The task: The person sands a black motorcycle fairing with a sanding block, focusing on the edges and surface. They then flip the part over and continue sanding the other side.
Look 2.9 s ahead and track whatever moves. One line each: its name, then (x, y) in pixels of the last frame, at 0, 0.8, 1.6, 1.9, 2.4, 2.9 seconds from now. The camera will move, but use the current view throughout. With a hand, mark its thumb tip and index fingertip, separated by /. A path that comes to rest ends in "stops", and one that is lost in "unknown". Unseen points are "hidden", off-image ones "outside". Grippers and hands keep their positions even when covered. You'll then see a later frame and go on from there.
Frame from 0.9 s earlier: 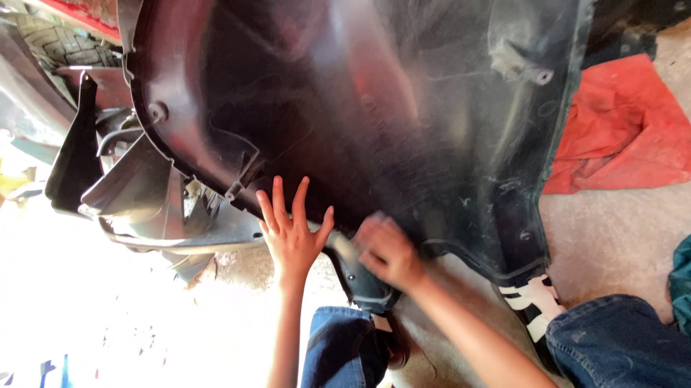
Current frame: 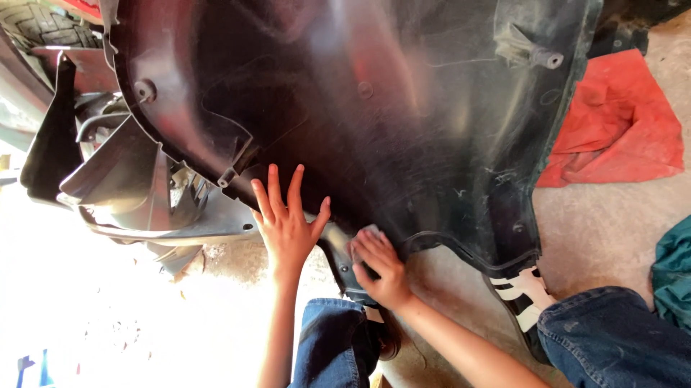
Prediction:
small piece of sandpaper: (368, 235) (375, 242) (400, 242) (388, 256) (408, 225) (383, 241)
right hand: (361, 257)/(361, 237) (371, 262)/(370, 246) (389, 267)/(388, 251) (387, 270)/(386, 250) (393, 249)/(391, 235) (380, 258)/(376, 242)

